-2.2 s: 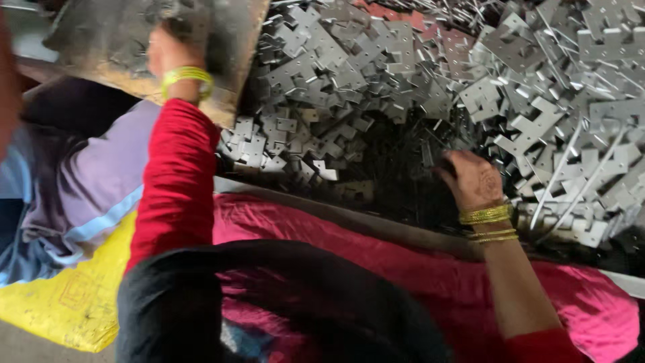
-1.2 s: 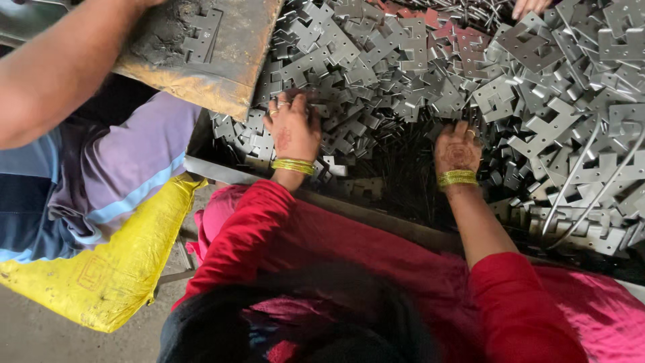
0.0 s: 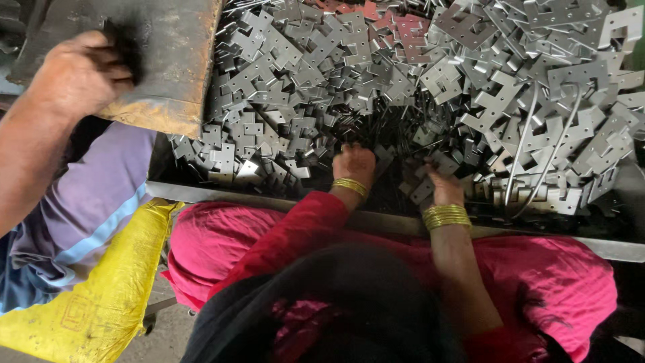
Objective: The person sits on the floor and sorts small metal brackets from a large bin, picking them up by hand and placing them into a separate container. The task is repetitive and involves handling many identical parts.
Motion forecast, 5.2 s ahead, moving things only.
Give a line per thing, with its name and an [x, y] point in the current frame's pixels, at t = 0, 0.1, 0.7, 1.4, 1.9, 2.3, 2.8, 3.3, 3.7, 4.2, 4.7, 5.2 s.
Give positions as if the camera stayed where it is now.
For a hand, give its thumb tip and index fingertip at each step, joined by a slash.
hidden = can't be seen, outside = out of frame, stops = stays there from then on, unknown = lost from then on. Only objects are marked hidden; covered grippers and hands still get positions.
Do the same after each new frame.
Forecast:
steel hinge: [428, 177] [416, 179] [442, 174] [416, 177] [392, 153] [298, 123] [144, 59] [135, 63] stops
steel hinge: hidden hidden hidden hidden hidden hidden hidden hidden hidden [391, 163] [430, 169] [410, 165]
left hand: [365, 156]/[361, 158] [367, 154]/[362, 156] [398, 143]/[392, 132] [395, 130]/[394, 120] [369, 169]/[372, 156] [292, 130]/[290, 115] [148, 74]/[131, 53] [309, 158]/[317, 134] [274, 140]/[272, 125] [338, 158]/[332, 140] [383, 140]/[375, 132] [396, 154]/[372, 132]
right hand: [432, 158]/[430, 156] [416, 165]/[418, 165] [443, 168]/[444, 166] [452, 154]/[418, 154] [393, 156]/[389, 150] [464, 184]/[459, 178] [410, 177]/[401, 170] [398, 164]/[413, 149] [372, 161]/[364, 151] [408, 147]/[403, 153] [420, 166]/[421, 162] [406, 156]/[400, 150]

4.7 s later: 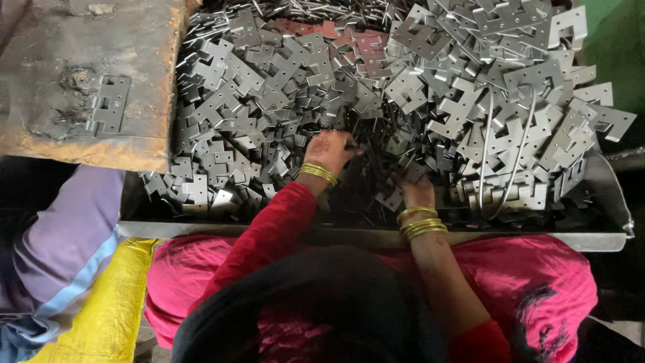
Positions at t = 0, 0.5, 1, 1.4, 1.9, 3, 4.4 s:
steel hinge: [401, 184] [375, 183] [316, 171] [116, 99] [67, 110] stops
steel hinge: hidden hidden hidden hidden [490, 173] hidden [335, 178]
left hand: [359, 154]/[350, 146] [371, 168]/[347, 147] [309, 171]/[307, 164] [82, 91]/[59, 81] [216, 136]/[211, 119] [274, 169]/[273, 161] [331, 192]/[329, 179]
right hand: [399, 175]/[401, 171] [383, 168]/[377, 162] [421, 214]/[437, 204] [444, 206]/[440, 192] [509, 169]/[510, 169] [336, 186]/[340, 184] [345, 171]/[347, 170]

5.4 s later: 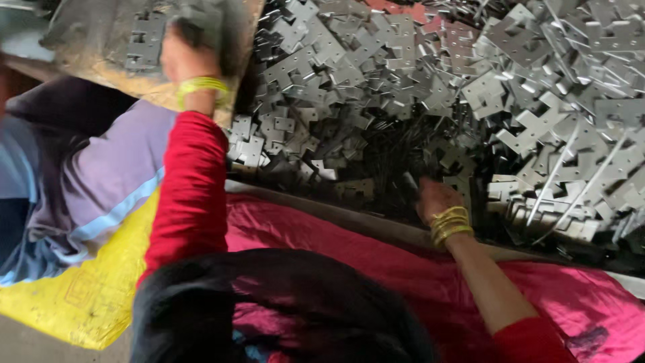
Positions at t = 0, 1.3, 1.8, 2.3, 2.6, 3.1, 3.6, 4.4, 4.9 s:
steel hinge: [202, 20] [197, 42] [197, 42] [197, 42] [197, 42] hidden hidden hidden hidden
steel hinge: hidden [575, 169] [417, 173] [410, 172] [364, 157] [293, 120] [272, 75] [210, 29] [210, 29]
steel hinge: hidden hidden hidden hidden hidden hidden [393, 180] [420, 176] [444, 173]
left hand: [203, 36]/[194, 24] [347, 123]/[345, 118] [391, 129]/[392, 118] [398, 173]/[387, 154] [361, 160]/[357, 152] [292, 127]/[292, 124] [266, 86]/[257, 76] [333, 147]/[333, 133] [365, 151]/[364, 138]
right hand: [420, 204]/[429, 190] [586, 150]/[571, 148] [413, 173]/[412, 167] [416, 163]/[409, 157] [456, 158]/[470, 139] [421, 175]/[411, 164] [423, 158]/[429, 150] [393, 151]/[393, 141] [433, 155]/[430, 150]

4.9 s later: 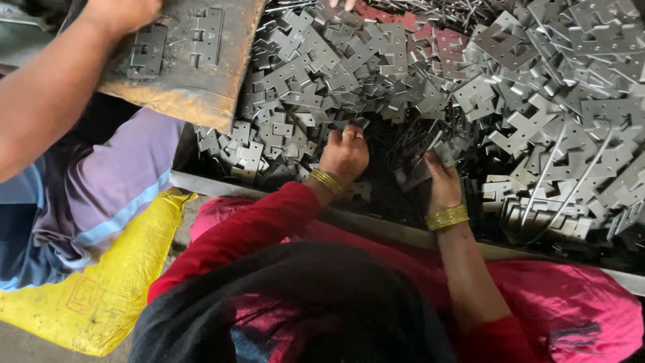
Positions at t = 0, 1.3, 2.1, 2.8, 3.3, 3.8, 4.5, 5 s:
steel hinge: [428, 163] [325, 142] [203, 55] [203, 55] [203, 55] [203, 55] [203, 55] hidden
steel hinge: hidden hidden hidden hidden [451, 170] [518, 197] [477, 188] [436, 162]
left hand: [359, 150]/[358, 138] [313, 140]/[315, 129] [404, 189]/[394, 157] [338, 144]/[344, 129] [382, 138]/[378, 128] [408, 143]/[408, 136] [419, 185]/[413, 168] [386, 170]/[381, 161]
right hand: [425, 153]/[423, 149] [457, 177]/[463, 173] [425, 169]/[431, 152] [420, 175]/[413, 168] [456, 158]/[447, 156] [497, 181]/[495, 179] [437, 169]/[428, 168] [488, 164]/[495, 164]

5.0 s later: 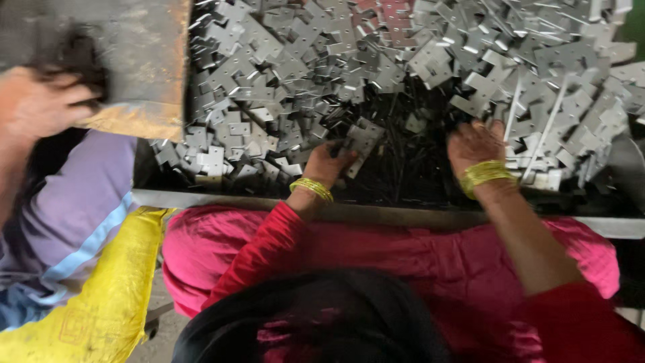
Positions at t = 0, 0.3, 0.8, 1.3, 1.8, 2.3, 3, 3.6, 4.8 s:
steel hinge: [363, 144] [221, 117] [40, 50] [40, 50] [40, 50] hidden hidden hidden hidden
steel hinge: hidden hidden hidden hidden hidden [424, 156] [428, 166] [391, 163] [117, 53]
left hand: [356, 153]/[351, 144] [286, 118]/[285, 109] [171, 68]/[120, 56] [368, 168]/[358, 160] [281, 117]/[279, 114] [340, 109]/[341, 100] [373, 131]/[376, 124] [375, 163]/[365, 150] [347, 154]/[347, 127]
right hand: [456, 131]/[463, 130] [430, 161]/[418, 148] [379, 145]/[375, 129] [399, 141]/[390, 135] [396, 121]/[402, 123] [436, 139]/[431, 134] [420, 154]/[422, 149] [401, 146]/[388, 147] [371, 143]/[377, 132]

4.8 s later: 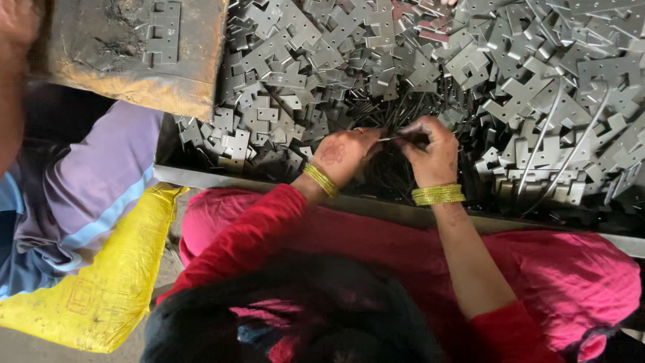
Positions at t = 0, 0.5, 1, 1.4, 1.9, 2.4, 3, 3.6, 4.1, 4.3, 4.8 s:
steel hinge: hidden hidden hidden [453, 161] [436, 164] [433, 162] [404, 143] [179, 17] [171, 18] hidden hidden
left hand: [378, 149]/[380, 122] [305, 110]/[308, 97] [355, 119]/[351, 115] [368, 110]/[368, 105] [359, 114]/[358, 102] [378, 128]/[379, 114] [395, 154]/[390, 141] [179, 40]/[169, 25] [370, 131]/[369, 126] [357, 127]/[359, 119] [357, 129]/[356, 120]
right hand: [402, 140]/[411, 129] [405, 120]/[410, 120] [394, 137]/[406, 135] [462, 147]/[458, 140] [433, 154]/[432, 152] [429, 158]/[429, 151] [411, 142]/[411, 138] [465, 149]/[451, 135] [434, 146]/[435, 134] [401, 140]/[401, 130] [434, 131]/[443, 116]

